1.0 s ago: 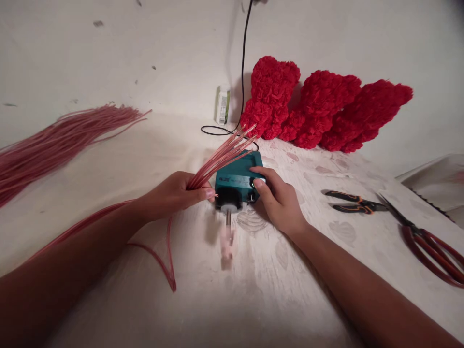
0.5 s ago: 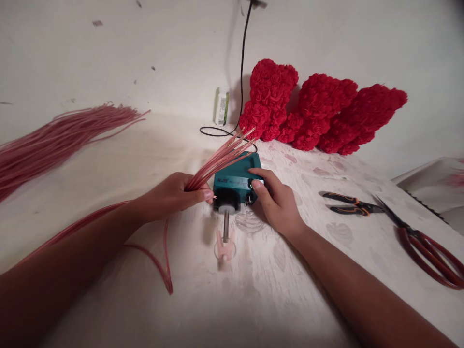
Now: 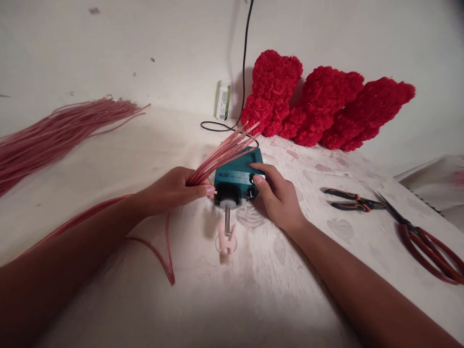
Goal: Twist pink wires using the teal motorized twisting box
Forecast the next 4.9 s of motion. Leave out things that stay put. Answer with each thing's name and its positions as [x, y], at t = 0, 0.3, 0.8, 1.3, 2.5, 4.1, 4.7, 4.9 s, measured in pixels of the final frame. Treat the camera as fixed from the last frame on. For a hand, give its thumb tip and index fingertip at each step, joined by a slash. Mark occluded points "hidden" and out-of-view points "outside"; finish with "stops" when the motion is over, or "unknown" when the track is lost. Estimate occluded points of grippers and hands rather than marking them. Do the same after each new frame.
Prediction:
small bunch of pink wires: [197, 176] [197, 177] [196, 177] [197, 176] [196, 176] [185, 159] [180, 150] [199, 169]
single pink wire: [167, 228] [167, 228] [167, 228] [167, 227] [167, 230] [161, 233] [171, 227] [173, 249]
left hand: [213, 190]/[203, 200] [213, 190]/[201, 200] [214, 191]/[203, 200] [212, 190]/[203, 200] [213, 192]/[203, 201] [218, 173]/[205, 191] [211, 157]/[201, 171] [226, 181]/[212, 195]
right hand: [255, 178]/[250, 168] [255, 177]/[250, 168] [255, 177]/[250, 168] [254, 177]/[250, 168] [254, 177]/[250, 168] [274, 201]/[262, 204] [264, 217]/[256, 220] [267, 218]/[258, 218]

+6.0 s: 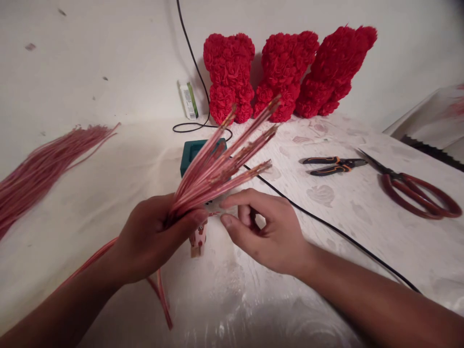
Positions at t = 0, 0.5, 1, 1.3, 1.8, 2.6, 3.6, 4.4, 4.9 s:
small bunch of pink wires: [185, 201] [194, 206] [195, 207] [199, 206] [73, 234] stops
single pink wire: [160, 282] [159, 292] [156, 296] [151, 300] [155, 265] [143, 307] [154, 227] hidden hidden
left hand: [204, 211]/[198, 239] [210, 214]/[210, 233] [209, 216]/[199, 242] [209, 209]/[200, 240] [110, 76]/[54, 36] [205, 224]/[205, 250] [167, 189]/[165, 202] unknown
right hand: [223, 218]/[221, 211] [219, 222]/[220, 220] [217, 225]/[219, 225] [216, 225]/[217, 224] [215, 228]/[217, 228] [214, 232]/[215, 227] [219, 172]/[217, 161] stops

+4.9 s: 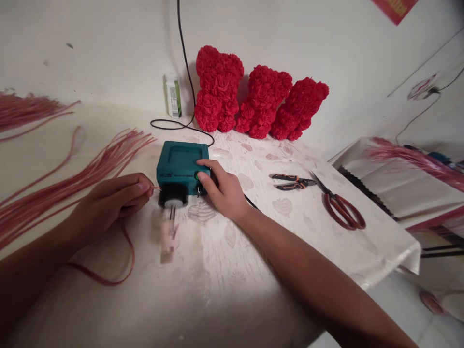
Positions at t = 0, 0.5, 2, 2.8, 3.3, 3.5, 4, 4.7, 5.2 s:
single pink wire: hidden [128, 237] [122, 238] [109, 334] [164, 255] [164, 252] [163, 253] [133, 312] [130, 312]
right hand: [199, 174]/[197, 164] [200, 175]/[197, 165] [199, 175]/[198, 166] [208, 206]/[196, 204] [195, 259]/[169, 239] [197, 260]/[169, 244] [196, 255]/[172, 237] [199, 253]/[178, 233] [197, 251]/[174, 244]

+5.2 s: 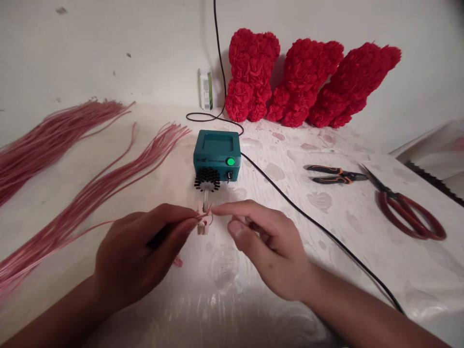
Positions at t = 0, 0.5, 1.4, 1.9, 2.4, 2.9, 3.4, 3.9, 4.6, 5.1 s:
single pink wire: [178, 261] [166, 298] [171, 260] [165, 276] outside [161, 299] outside hidden outside outside
left hand: [192, 220]/[196, 220] [204, 232]/[189, 263] [206, 239]/[229, 240] [215, 267]/[215, 274] [212, 272]/[201, 288] [208, 271]/[209, 272] [196, 264]/[212, 274] [197, 271]/[220, 277] [191, 334]/[192, 341] outside
right hand: [231, 223]/[212, 215] [216, 244]/[204, 235] [215, 261]/[221, 263] [217, 274]/[221, 282] [214, 293]/[219, 297] [215, 275]/[220, 284] [210, 274]/[213, 281] [206, 290]/[211, 297] outside/[214, 342] outside

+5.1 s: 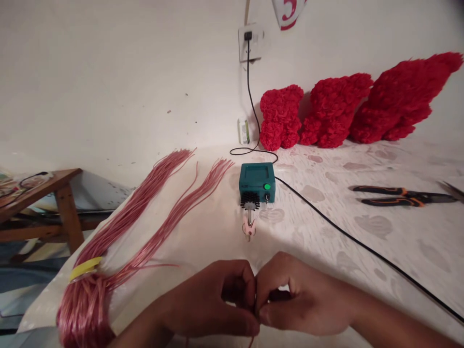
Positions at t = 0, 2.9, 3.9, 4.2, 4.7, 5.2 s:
single pink wire: [252, 338] [235, 292] [231, 259] [234, 243] [248, 253] [248, 246]
left hand: [260, 343]/[247, 307] [232, 298]/[237, 322] [227, 268]/[233, 281] [232, 247]/[235, 260] [246, 259]/[246, 273] [249, 250]/[251, 261]
right hand: [262, 322]/[259, 334] outside [263, 220]/[251, 211] [260, 217]/[241, 215] [252, 215]/[249, 219] [251, 217]/[246, 219]

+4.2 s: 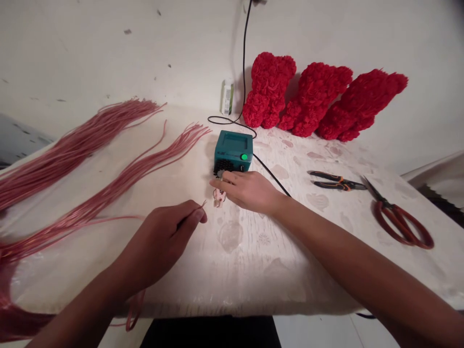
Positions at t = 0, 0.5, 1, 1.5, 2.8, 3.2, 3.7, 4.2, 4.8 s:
single pink wire: [202, 207] [214, 218] [215, 212] [215, 210] [214, 209] [214, 208] [212, 215] [214, 231] [219, 236]
left hand: [199, 211]/[200, 224] [211, 223]/[210, 237] [216, 215]/[216, 226] [216, 212]/[217, 221] [216, 211]/[217, 223] [216, 210]/[217, 224] [212, 219]/[213, 234] [213, 235]/[215, 246] [217, 242]/[226, 246]
right hand: [231, 186]/[211, 183] [223, 183]/[219, 188] [222, 186]/[216, 188] [222, 186]/[215, 187] [231, 189]/[217, 172] [243, 153]/[242, 148] stops

